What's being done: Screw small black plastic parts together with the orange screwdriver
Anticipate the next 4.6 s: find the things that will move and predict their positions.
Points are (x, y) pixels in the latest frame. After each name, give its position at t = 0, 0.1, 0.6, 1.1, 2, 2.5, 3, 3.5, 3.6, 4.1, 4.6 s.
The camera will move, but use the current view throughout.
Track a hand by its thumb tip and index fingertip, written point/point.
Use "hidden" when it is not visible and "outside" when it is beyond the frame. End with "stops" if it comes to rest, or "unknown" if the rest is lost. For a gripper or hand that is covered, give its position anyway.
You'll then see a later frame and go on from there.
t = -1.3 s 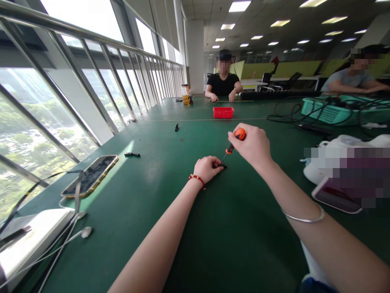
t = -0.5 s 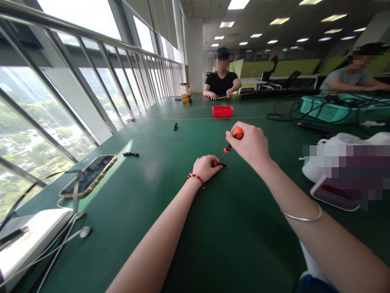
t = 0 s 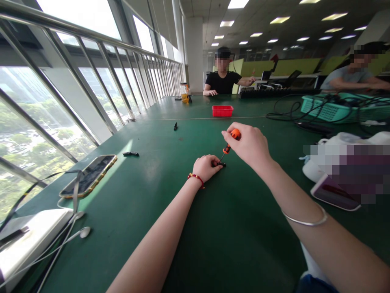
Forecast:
orange and black screwdriver: (229, 144) (229, 145) (229, 144) (228, 145) (228, 145) (229, 144) (228, 145) (222, 145) (222, 145) (244, 163) (241, 173)
left hand: (221, 167)/(219, 165) (221, 167)/(220, 165) (221, 167)/(219, 166) (221, 166)/(219, 166) (221, 166)/(219, 166) (220, 167)/(219, 166) (220, 167)/(219, 166) (220, 167)/(219, 166) (220, 167)/(218, 167) (215, 168)/(216, 167) (213, 167)/(213, 167)
right hand: (225, 133)/(229, 139) (226, 138)/(228, 135) (226, 139)/(228, 132) (222, 137)/(229, 131) (222, 133)/(229, 133) (221, 133)/(230, 134) (222, 139)/(227, 139) (216, 140)/(224, 145) (214, 139)/(224, 145) (239, 165)/(243, 163) (238, 176)/(239, 176)

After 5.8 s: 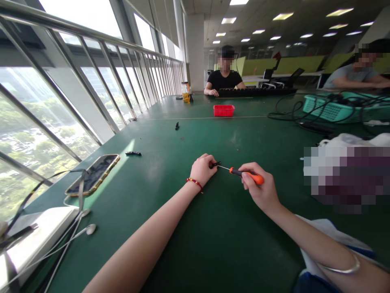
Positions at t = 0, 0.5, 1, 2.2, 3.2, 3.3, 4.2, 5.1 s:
right hand: (242, 174)/(240, 175) (243, 178)/(247, 176) (244, 175)/(252, 165) (248, 170)/(249, 170) (242, 175)/(248, 168) (242, 174)/(249, 166) (236, 172)/(238, 174) (239, 174)/(247, 162)

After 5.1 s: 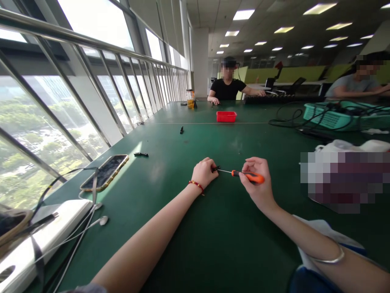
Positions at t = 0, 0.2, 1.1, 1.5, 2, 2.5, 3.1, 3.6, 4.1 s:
right hand: (239, 174)/(247, 163) (240, 172)/(240, 171) (243, 173)/(243, 178) (245, 170)/(244, 175) (246, 170)/(245, 175) (247, 169)/(252, 163) (242, 172)/(248, 165) (242, 173)/(251, 159) (244, 171)/(243, 168)

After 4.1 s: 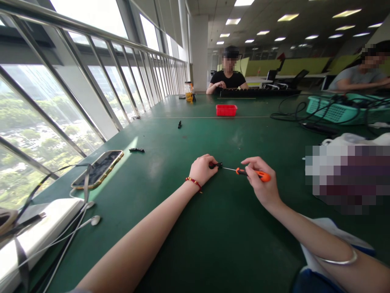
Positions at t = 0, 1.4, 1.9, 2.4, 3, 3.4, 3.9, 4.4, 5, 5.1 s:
orange and black screwdriver: (246, 172) (240, 168) (240, 168) (240, 168) (238, 169) (228, 160) stops
small black plastic assembly: (216, 165) (227, 171) (227, 171) (227, 171) (225, 171) (218, 165) (218, 165) (221, 164) stops
left hand: (217, 167)/(217, 168) (227, 168)/(228, 172) (226, 168)/(227, 172) (228, 169)/(228, 171) (227, 173)/(227, 174) (219, 167)/(220, 167) (218, 165)/(219, 166) stops
right hand: (245, 167)/(244, 164) (233, 174)/(233, 172) (233, 174)/(233, 173) (233, 174)/(233, 173) (231, 176)/(231, 174) (224, 168)/(224, 166) stops

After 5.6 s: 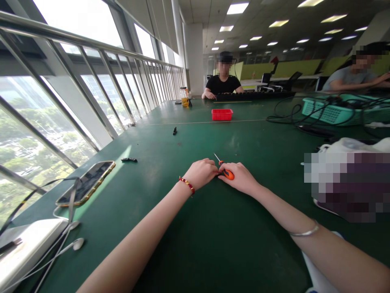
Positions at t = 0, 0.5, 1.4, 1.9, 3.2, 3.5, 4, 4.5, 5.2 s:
orange and black screwdriver: (225, 168) (225, 169) (224, 168) (225, 168) (225, 168) (231, 162) (237, 160) stops
small black plastic assembly: (219, 173) (218, 174) (218, 173) (218, 173) (216, 172) (215, 174) (216, 177) (136, 178) (132, 183)
left hand: (218, 173)/(217, 176) (215, 173)/(216, 177) (216, 174)/(218, 176) (216, 174)/(216, 176) (215, 174)/(215, 173) (211, 175)/(212, 175) (217, 180)/(219, 179) (139, 181)/(137, 182) (131, 183)/(127, 184)
right hand: (220, 177)/(220, 175) (220, 177)/(221, 175) (220, 175)/(220, 175) (220, 175)/(219, 175) (220, 176)/(219, 173) (228, 169)/(225, 166) (233, 165)/(230, 164) stops

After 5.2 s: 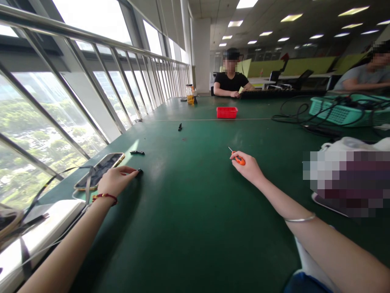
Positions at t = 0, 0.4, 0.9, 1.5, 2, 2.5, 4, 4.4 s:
orange and black screwdriver: (238, 157) (238, 157) (239, 154) (243, 148) (244, 158) (244, 159) (241, 161) (239, 160)
small black plastic assembly: (140, 173) (140, 173) (155, 172) (219, 168) (216, 165) stops
left hand: (139, 172)/(135, 174) (139, 173)/(135, 174) (155, 172)/(152, 174) (223, 170)/(222, 169) (219, 167)/(220, 166) stops
right hand: (234, 162)/(231, 160) (233, 162)/(231, 161) (235, 154)/(238, 153) (240, 154)/(240, 147) (239, 159)/(243, 158) (238, 157)/(245, 157) (233, 161)/(244, 154) (232, 162)/(241, 154)

